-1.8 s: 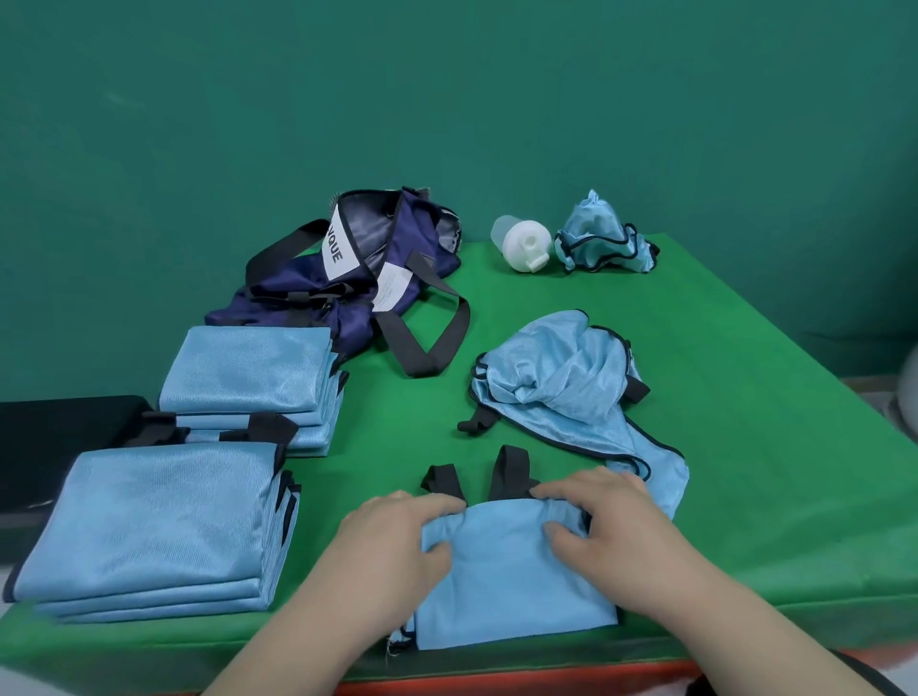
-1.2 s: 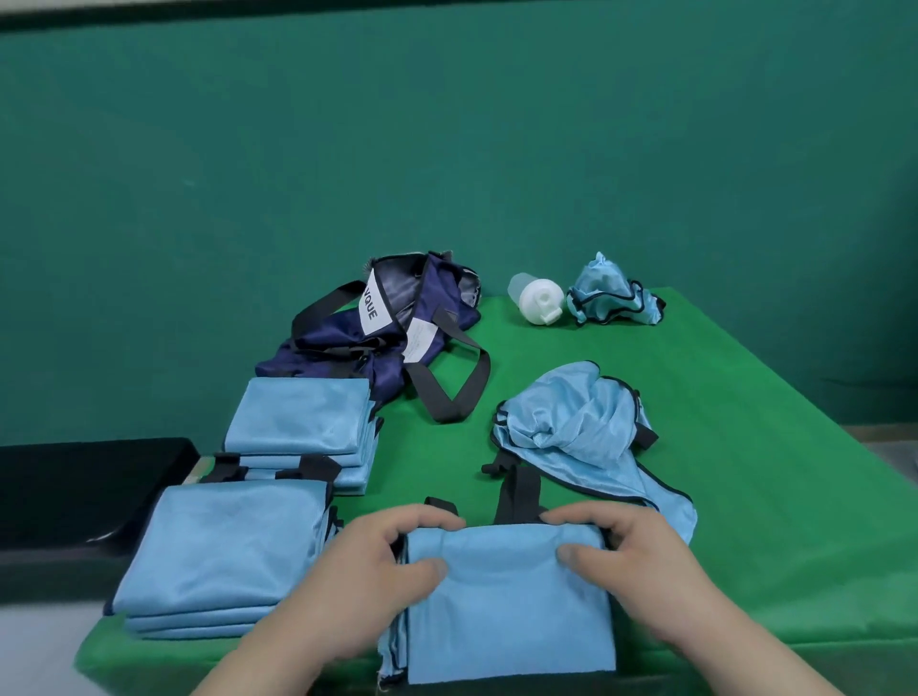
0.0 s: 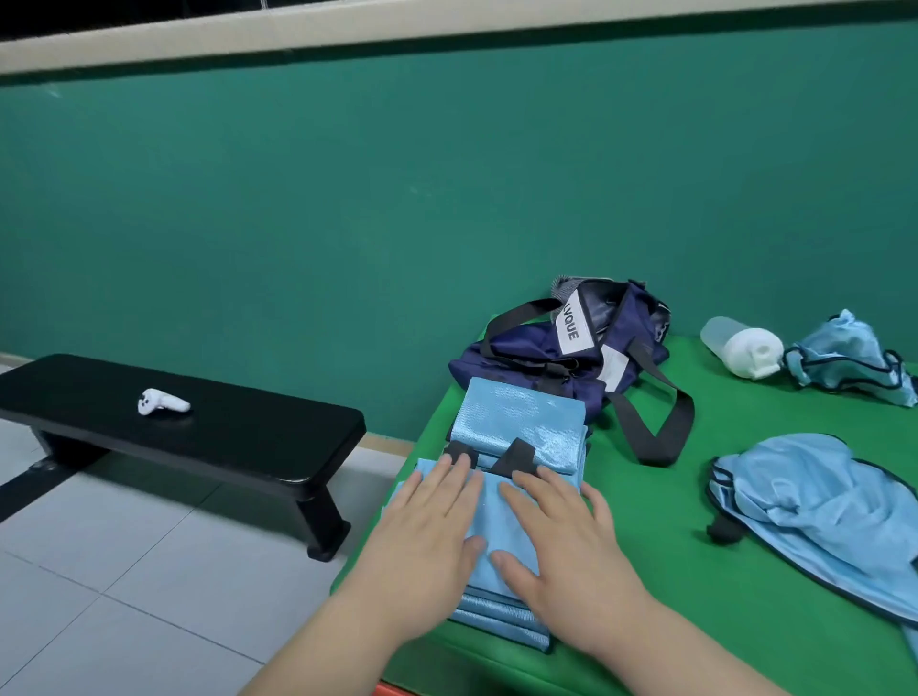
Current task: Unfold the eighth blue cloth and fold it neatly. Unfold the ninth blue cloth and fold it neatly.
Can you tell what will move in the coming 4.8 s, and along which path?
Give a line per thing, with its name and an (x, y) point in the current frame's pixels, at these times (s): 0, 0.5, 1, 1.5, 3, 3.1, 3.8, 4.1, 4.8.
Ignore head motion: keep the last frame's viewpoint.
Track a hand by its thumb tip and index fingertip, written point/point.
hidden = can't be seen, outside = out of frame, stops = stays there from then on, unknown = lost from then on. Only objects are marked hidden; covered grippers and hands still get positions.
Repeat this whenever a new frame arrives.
light blue bib with black trim: (825, 509) (825, 509) (825, 509) (825, 509) (867, 548) (885, 552) outside outside outside
left hand: (474, 546)/(465, 492) (474, 533)/(454, 453) (471, 513)/(432, 436) (691, 584)/(650, 475) (797, 486)/(783, 484) (817, 497)/(797, 484) outside outside outside
right hand: (494, 559)/(507, 501) (509, 553)/(513, 479) (540, 525)/(558, 451) (718, 567)/(710, 504) outside outside outside outside outside

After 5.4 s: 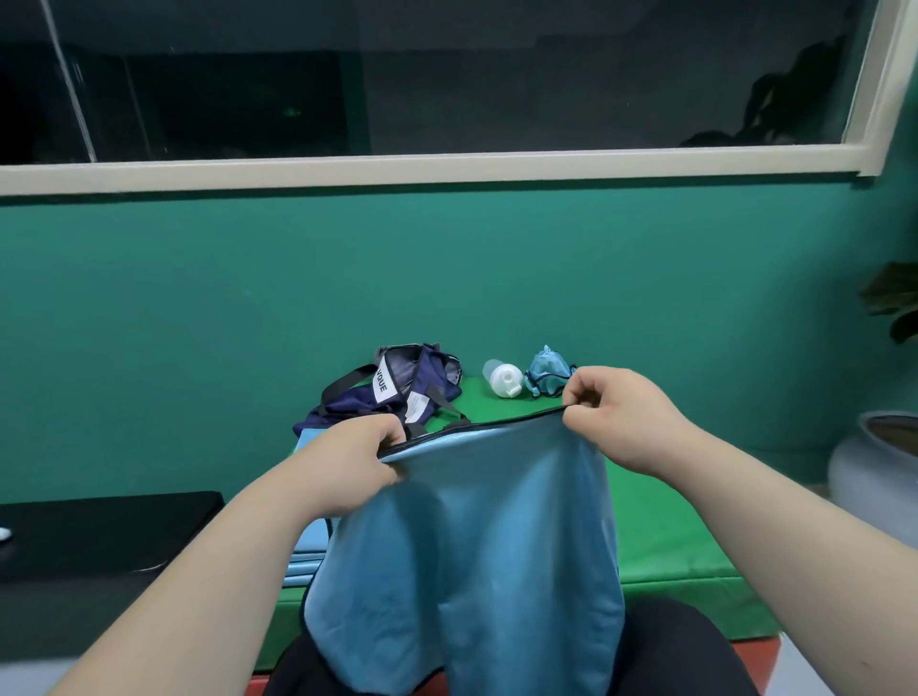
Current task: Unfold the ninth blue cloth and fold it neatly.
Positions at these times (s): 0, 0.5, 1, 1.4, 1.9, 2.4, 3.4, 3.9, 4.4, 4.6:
light blue bib with black trim: (473, 560) (489, 554) (505, 565) (478, 603) (457, 607) (462, 609) (492, 599) (515, 551) (519, 544) (522, 545)
left hand: (400, 472)/(391, 462) (417, 466)/(394, 466) (415, 458)/(404, 459) (474, 497)/(462, 486) (454, 523)/(435, 519) (476, 498)/(461, 493) (481, 522)/(465, 503) (423, 471)/(404, 471) (409, 465)/(387, 458) (408, 466)/(383, 450)
right hand: (574, 415)/(572, 418) (610, 417)/(606, 422) (629, 454)/(624, 458) (479, 505)/(471, 447) (499, 485)/(480, 477) (484, 504)/(479, 492) (535, 460)/(525, 462) (647, 390)/(639, 388) (675, 399)/(671, 395) (673, 405)/(669, 400)

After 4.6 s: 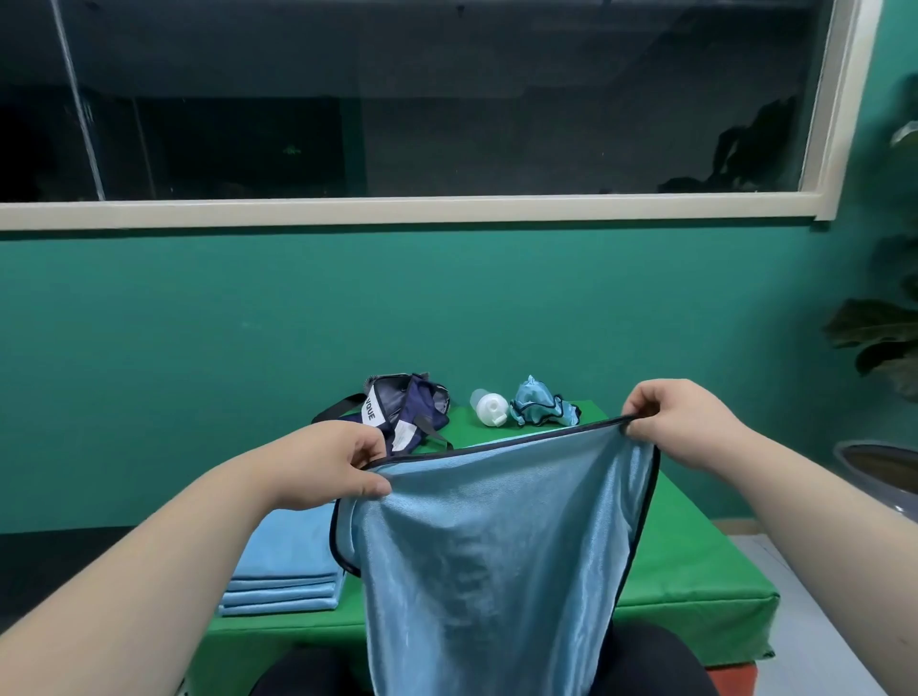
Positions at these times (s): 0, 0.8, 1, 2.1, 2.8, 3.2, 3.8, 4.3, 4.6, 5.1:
light blue bib with black trim: (491, 560) (486, 568) (486, 571) (492, 588) (489, 599) (488, 611) (486, 605) (483, 599) (483, 594) (479, 582)
left hand: (388, 486)/(366, 472) (355, 460)/(358, 459) (344, 480)/(365, 476) (356, 531)/(342, 531) (347, 509)/(357, 524) (383, 530)/(361, 531) (366, 505)/(368, 521) (371, 519)/(338, 510) (367, 498)/(336, 507) (346, 495)/(319, 477)
right hand: (632, 430)/(627, 426) (623, 445)/(624, 439) (626, 449)/(627, 442) (625, 450)/(623, 445) (620, 465)/(621, 459) (628, 468)/(628, 463) (627, 472)/(626, 465) (629, 468)/(630, 459) (631, 465)/(632, 456) (634, 451)/(636, 438)

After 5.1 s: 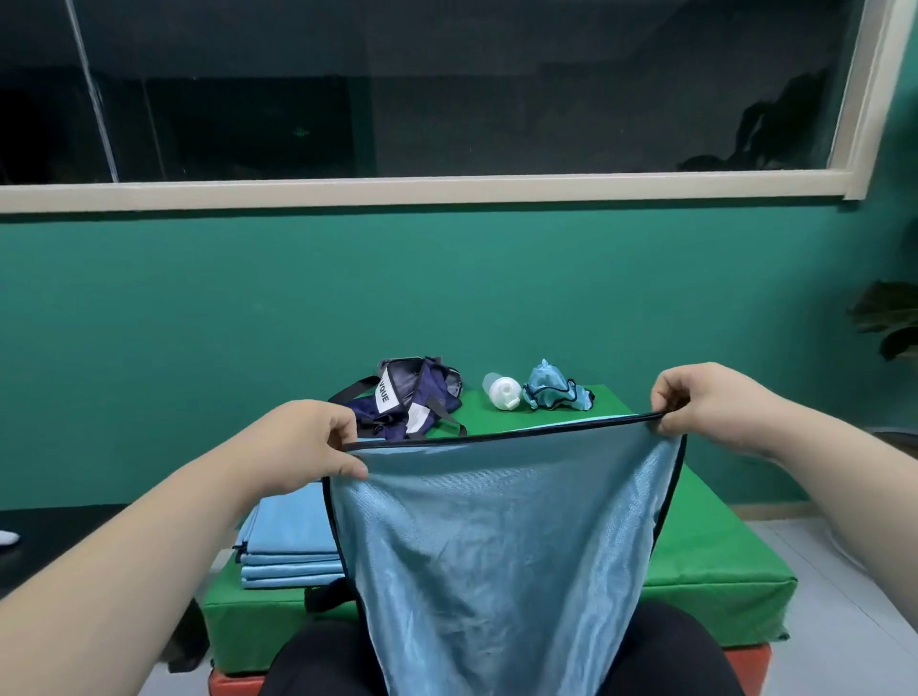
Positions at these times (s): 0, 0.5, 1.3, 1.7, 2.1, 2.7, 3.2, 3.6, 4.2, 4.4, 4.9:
light blue bib with black trim: (499, 560) (503, 495) (498, 289) (521, 302) (534, 477) (538, 519) (532, 503) (536, 499) (535, 490) (534, 488) (525, 491)
left hand: (367, 473)/(340, 455) (375, 415)/(367, 405) (382, 185)/(391, 182) (404, 289)/(408, 286) (402, 477)/(406, 476) (426, 454)/(429, 452) (448, 430)/(449, 427) (497, 483)/(495, 484) (472, 530)/(445, 496) (463, 525)/(434, 497) (436, 515)/(436, 516)
right hand: (656, 432)/(658, 420) (643, 397)/(650, 387) (606, 177)/(610, 162) (660, 271)/(659, 258) (700, 461)/(695, 447) (658, 465)/(656, 458) (610, 438)/(607, 437) (556, 474)/(558, 466) (504, 526)/(503, 529) (495, 512)/(495, 519) (493, 526)/(496, 522)

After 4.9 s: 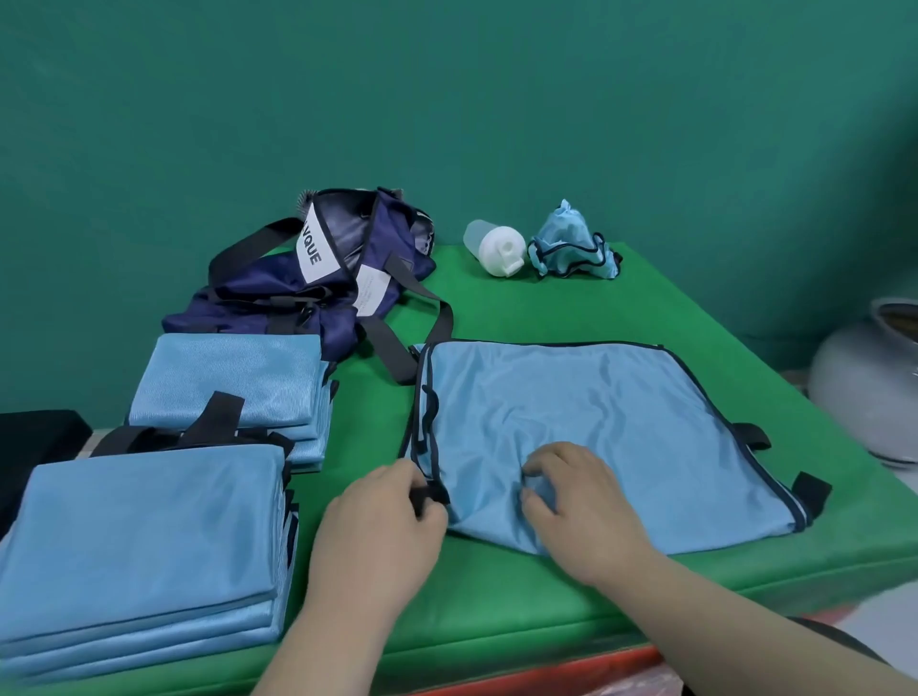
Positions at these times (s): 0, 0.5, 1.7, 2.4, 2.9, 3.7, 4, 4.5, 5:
light blue bib with black trim: (588, 438) (580, 440) (575, 445) (622, 467) (647, 461) (623, 464) (629, 460) (636, 473) (640, 464)
left hand: (433, 492)/(431, 492) (357, 516)/(372, 505) (473, 573)/(507, 537) (589, 601)/(580, 579) (517, 580)/(520, 548) (484, 529)/(442, 485) (544, 583)/(524, 522) (533, 626)/(517, 532) (478, 579)/(487, 547)
right hand: (523, 486)/(522, 474) (528, 484)/(523, 470) (616, 495)/(596, 475) (781, 507)/(757, 459) (555, 490)/(538, 468) (514, 489)/(488, 454) (544, 473)/(517, 445) (737, 533)/(719, 509) (818, 548)/(809, 512)

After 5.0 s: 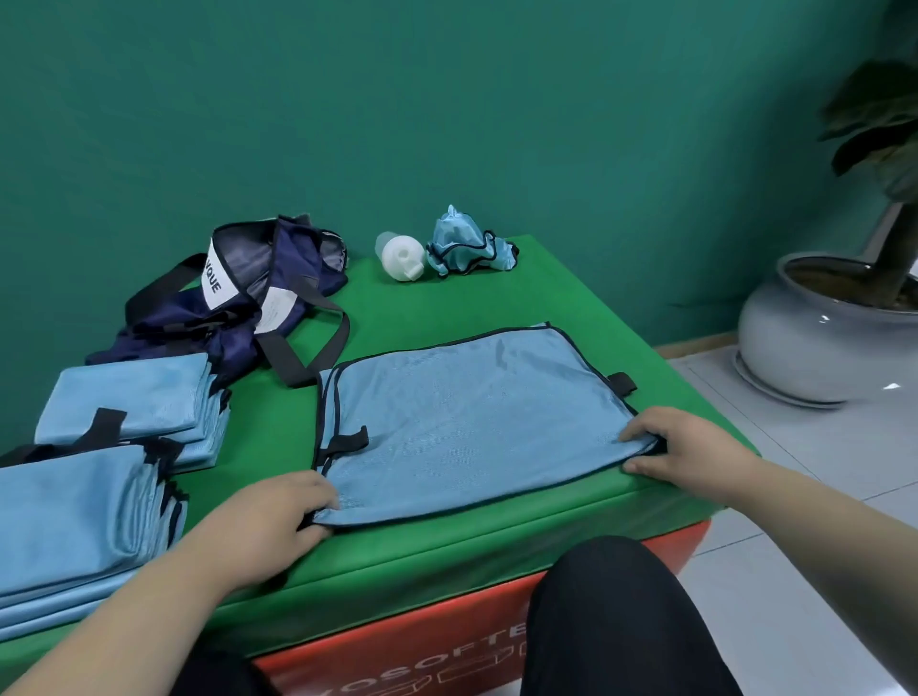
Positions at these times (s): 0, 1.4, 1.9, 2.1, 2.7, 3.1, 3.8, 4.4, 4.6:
light blue bib with black trim: (473, 423) (457, 432) (453, 435) (446, 437) (435, 436) (408, 432) (401, 434) (358, 449) (379, 436)
left hand: (333, 532)/(345, 507) (297, 425)/(305, 392) (379, 464)/(378, 427) (356, 467)/(347, 423) (327, 473)/(325, 428) (258, 475)/(285, 419) (250, 486)/(303, 428) (311, 502)/(313, 423) (331, 473)/(323, 428)
right hand: (625, 472)/(621, 445) (585, 360)/(566, 343) (483, 418)/(486, 395) (486, 420)/(488, 388) (453, 422)/(457, 401) (316, 528)/(313, 487) (308, 475)/(325, 472) (376, 402)/(363, 404) (401, 385)/(376, 386)

